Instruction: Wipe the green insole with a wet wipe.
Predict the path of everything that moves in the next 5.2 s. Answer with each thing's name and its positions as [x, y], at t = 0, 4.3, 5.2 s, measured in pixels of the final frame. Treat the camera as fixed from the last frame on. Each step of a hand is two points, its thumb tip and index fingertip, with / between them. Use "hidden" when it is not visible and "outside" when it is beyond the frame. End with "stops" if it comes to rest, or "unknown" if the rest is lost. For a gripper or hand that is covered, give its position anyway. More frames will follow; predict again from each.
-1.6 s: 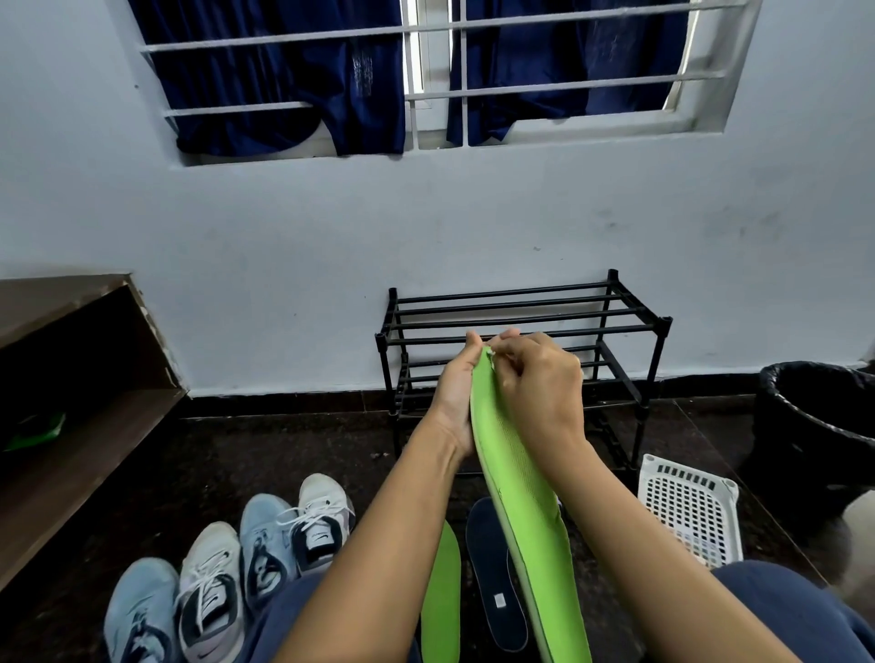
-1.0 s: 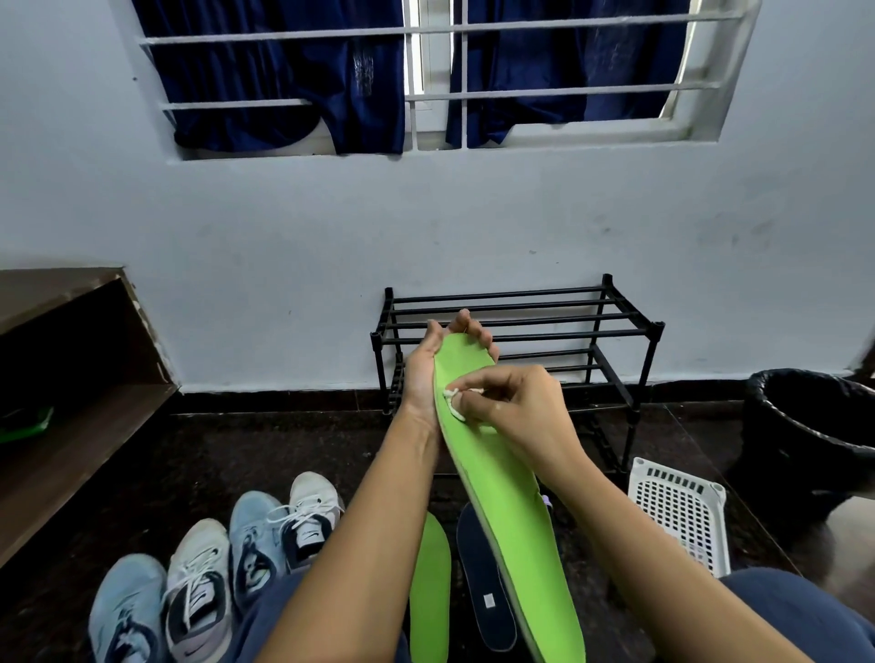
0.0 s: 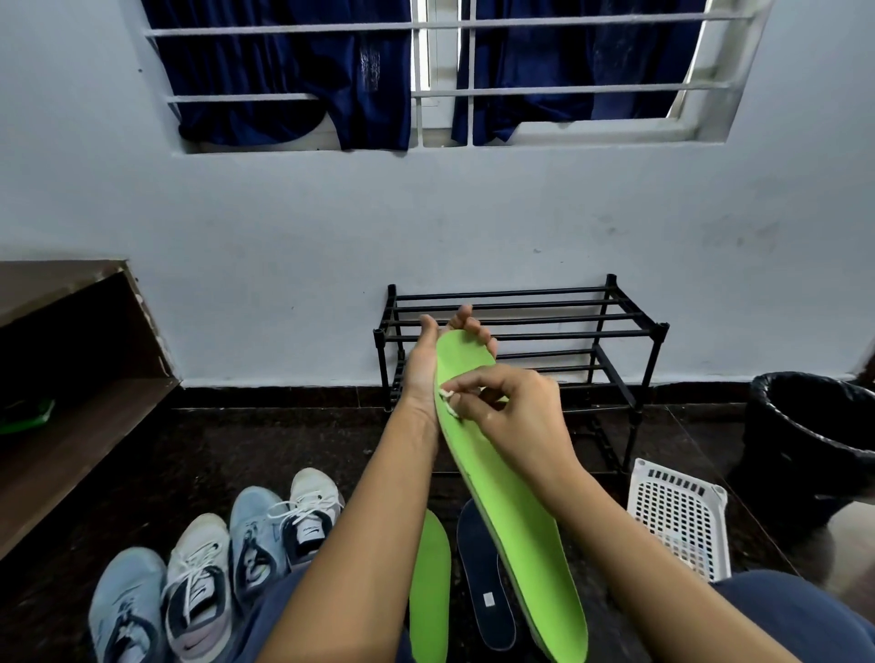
green insole: [509, 495] [515, 506] [480, 522]
white wet wipe: [448, 401] [467, 367] [421, 375]
left hand: [426, 314]/[477, 315] [450, 334]/[473, 341] [422, 342]/[457, 337]
right hand: [451, 399]/[442, 388] [474, 371]/[470, 361] [422, 370]/[420, 359]

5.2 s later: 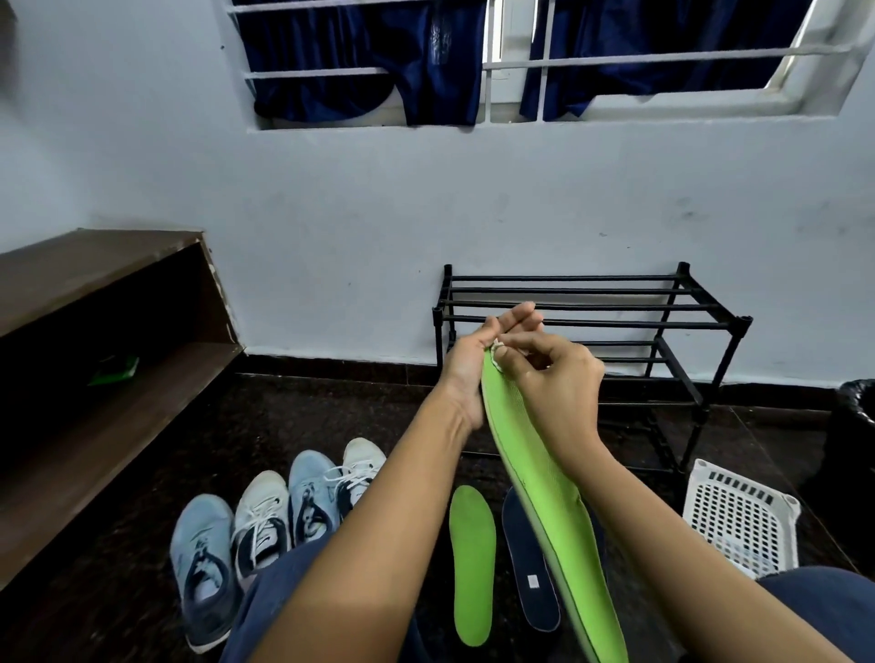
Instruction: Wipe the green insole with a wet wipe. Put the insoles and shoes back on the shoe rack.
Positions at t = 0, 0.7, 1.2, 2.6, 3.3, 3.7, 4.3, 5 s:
green insole: [547, 503] [451, 480] [429, 517] [429, 538] stops
white wet wipe: [496, 353] [417, 488] [445, 503] [434, 540] [511, 514] [724, 459] outside hidden
left hand: [496, 320]/[535, 316] [408, 321]/[426, 318] [393, 360]/[410, 357] [385, 558]/[411, 572] [439, 505]/[458, 521] [589, 446]/[620, 475] [771, 434]/[806, 471] [740, 417]/[776, 450]
right hand: [498, 347]/[497, 336] [422, 493]/[411, 488] [436, 503]/[438, 501] [438, 543]/[431, 542] [512, 515]/[511, 517] [725, 463]/[726, 467] outside outside

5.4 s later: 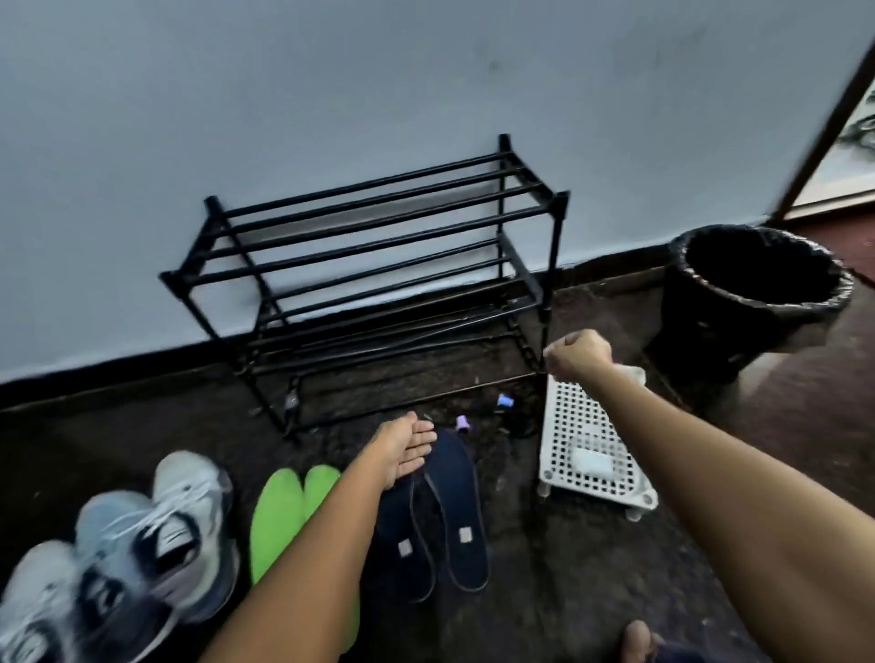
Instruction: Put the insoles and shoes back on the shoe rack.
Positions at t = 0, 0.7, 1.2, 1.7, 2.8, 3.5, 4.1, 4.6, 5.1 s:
green insole: [275, 540] [275, 540] [275, 540] [275, 540] [275, 540] [275, 540] [275, 540] [269, 552] [262, 564]
green insole: [323, 499] [323, 499] [323, 499] [323, 499] [323, 499] [323, 499] [323, 499] [323, 499] [315, 555]
navy blue insole: [402, 533] [402, 533] [402, 516] [401, 460] [423, 301] [420, 293] [428, 285] stops
navy blue insole: [457, 506] [457, 506] [446, 508] [451, 461] [476, 287] [471, 277] stops
left hand: [415, 415]/[438, 430] [375, 547]/[383, 541] [391, 528]/[395, 518] [382, 475]/[392, 459] [410, 304]/[409, 294] [459, 341]/[405, 296] [465, 326]/[412, 286] [393, 352]/[340, 319] [299, 561]/[267, 559]
right hand: [551, 353]/[549, 360] [472, 508]/[486, 509] [460, 502]/[469, 505] [467, 457]/[470, 461] [485, 272]/[497, 278] [461, 332]/[480, 279] [462, 332]/[478, 275] [413, 346]/[420, 296] [333, 561]/[363, 528]

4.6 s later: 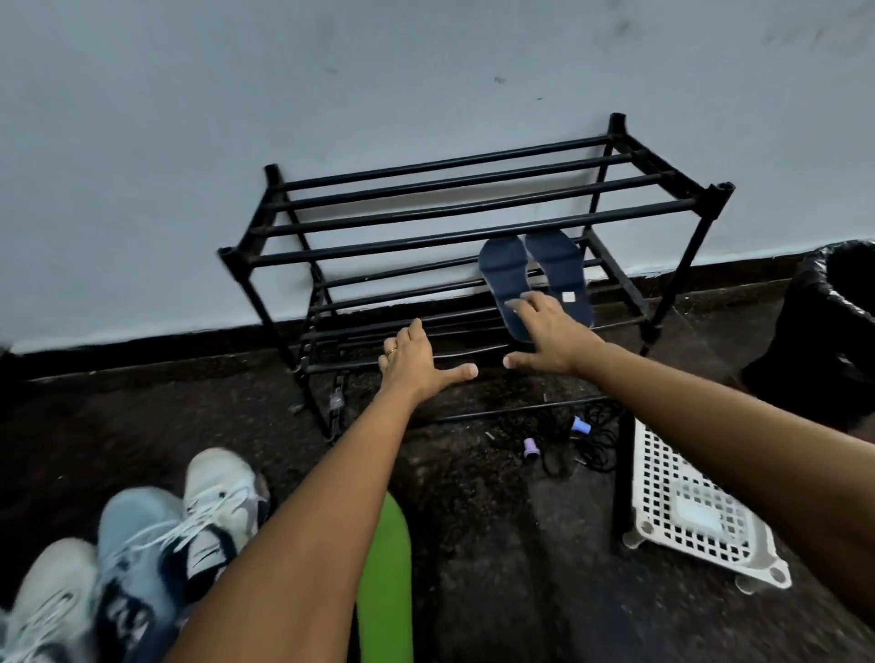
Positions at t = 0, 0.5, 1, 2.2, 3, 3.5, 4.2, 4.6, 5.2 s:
green insole: [311, 599] [310, 599] [319, 597] [359, 302] [349, 319] [350, 317] stops
green insole: [386, 588] [357, 615] [362, 610] [399, 324] [404, 305] [394, 309] stops
white Nike sneaker: [52, 604] [52, 604] [52, 604] [52, 604] [52, 604] [52, 604] [52, 604] outside outside
white Nike sneaker: [219, 519] [219, 519] [219, 519] [219, 519] [219, 519] [219, 519] [219, 519] [217, 537] [184, 499]
left hand: [477, 366]/[412, 319] [349, 605]/[308, 591] outside [344, 370]/[342, 353] [329, 367]/[333, 362] [337, 361]/[335, 356] [225, 465]/[224, 455] outside outside
right hand: [501, 359]/[510, 300] [389, 608]/[421, 567] outside [428, 378]/[428, 377] [427, 354]/[427, 339] [407, 361]/[413, 345] [289, 462]/[303, 432] outside/[189, 595] [152, 557]/[158, 532]

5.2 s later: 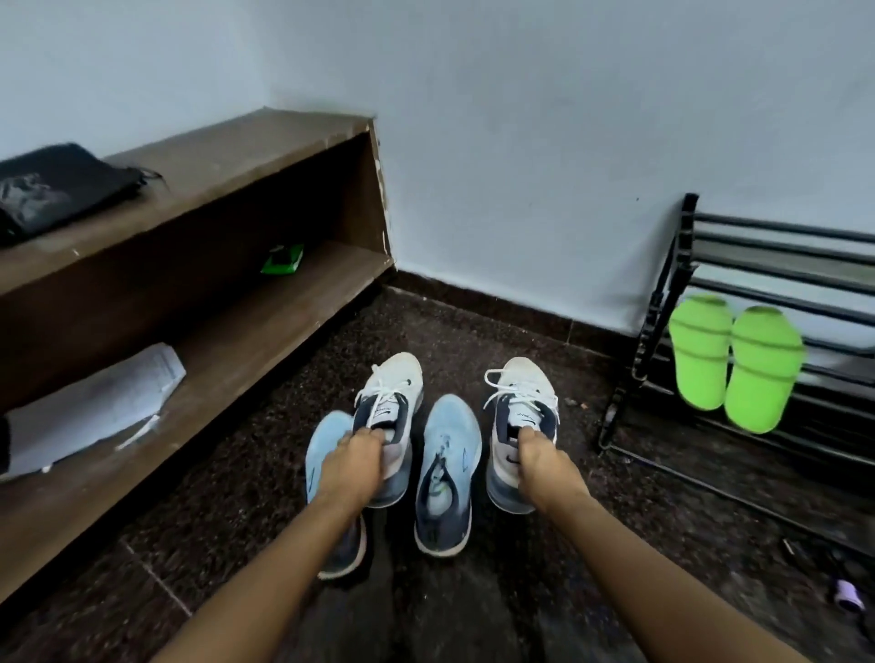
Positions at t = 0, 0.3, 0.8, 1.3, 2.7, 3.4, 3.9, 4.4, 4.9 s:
white Nike sneaker: [387, 424] [430, 279] [810, 158] outside outside stops
white Nike sneaker: [521, 431] [555, 298] outside outside outside stops
light blue sneaker: [331, 478] [331, 478] [331, 478] [331, 478] [331, 478] [331, 478] [330, 478] [346, 459] [418, 270]
light blue sneaker: [447, 473] [447, 473] [447, 473] [447, 473] [447, 473] [447, 473] [440, 463] [439, 439] [514, 272]
left hand: [390, 445]/[382, 443] [435, 305]/[425, 298] outside outside [851, 289]/[800, 228] [359, 483]/[333, 457] [344, 541]/[341, 527] [341, 525]/[348, 501] [415, 360]/[413, 332]
right hand: [520, 462]/[522, 446] [544, 328]/[556, 306] outside outside outside [418, 478]/[420, 435] [425, 550]/[436, 495] [431, 493]/[427, 464] [513, 347]/[502, 318]

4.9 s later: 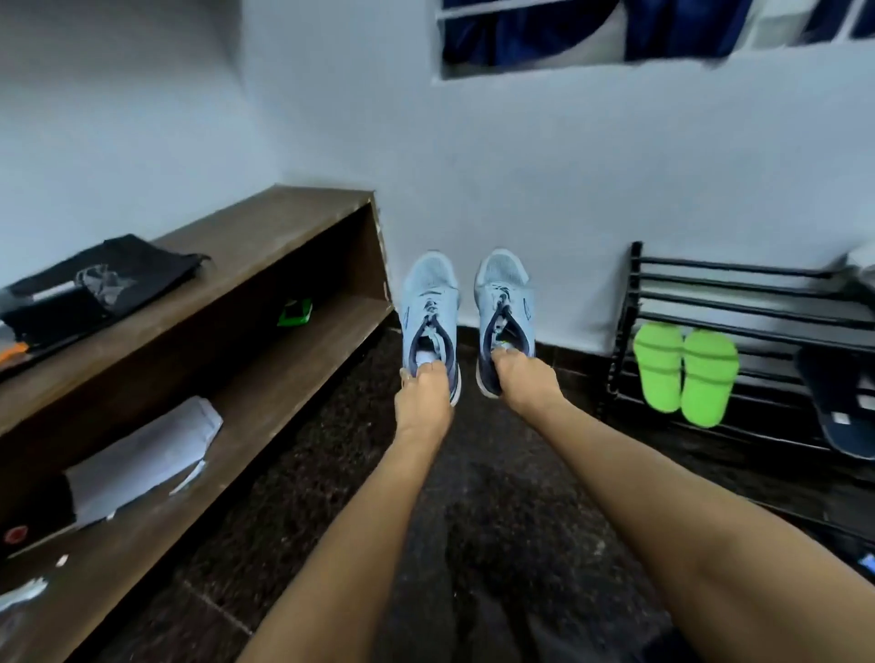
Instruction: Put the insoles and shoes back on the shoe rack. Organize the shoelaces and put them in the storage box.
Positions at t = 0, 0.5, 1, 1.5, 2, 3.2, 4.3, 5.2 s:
light blue sneaker: [431, 321] [632, 215] [705, 256] [696, 261] [696, 260] [692, 274] stops
light blue sneaker: [505, 317] [715, 227] [783, 267] [771, 268] [774, 267] [774, 283] stops
black shoelace: hidden hidden hidden hidden hidden [799, 572] outside outside
left hand: [438, 392]/[434, 371] [621, 295]/[621, 272] [714, 293]/[709, 273] [720, 278]/[716, 265] [709, 287]/[716, 254] [730, 539]/[717, 537] [866, 482]/[861, 473] outside
right hand: [511, 377]/[500, 355] [694, 302]/[690, 279] [793, 303]/[789, 281] [774, 297]/[766, 275] [769, 303]/[778, 262] [776, 601]/[782, 590] outside outside

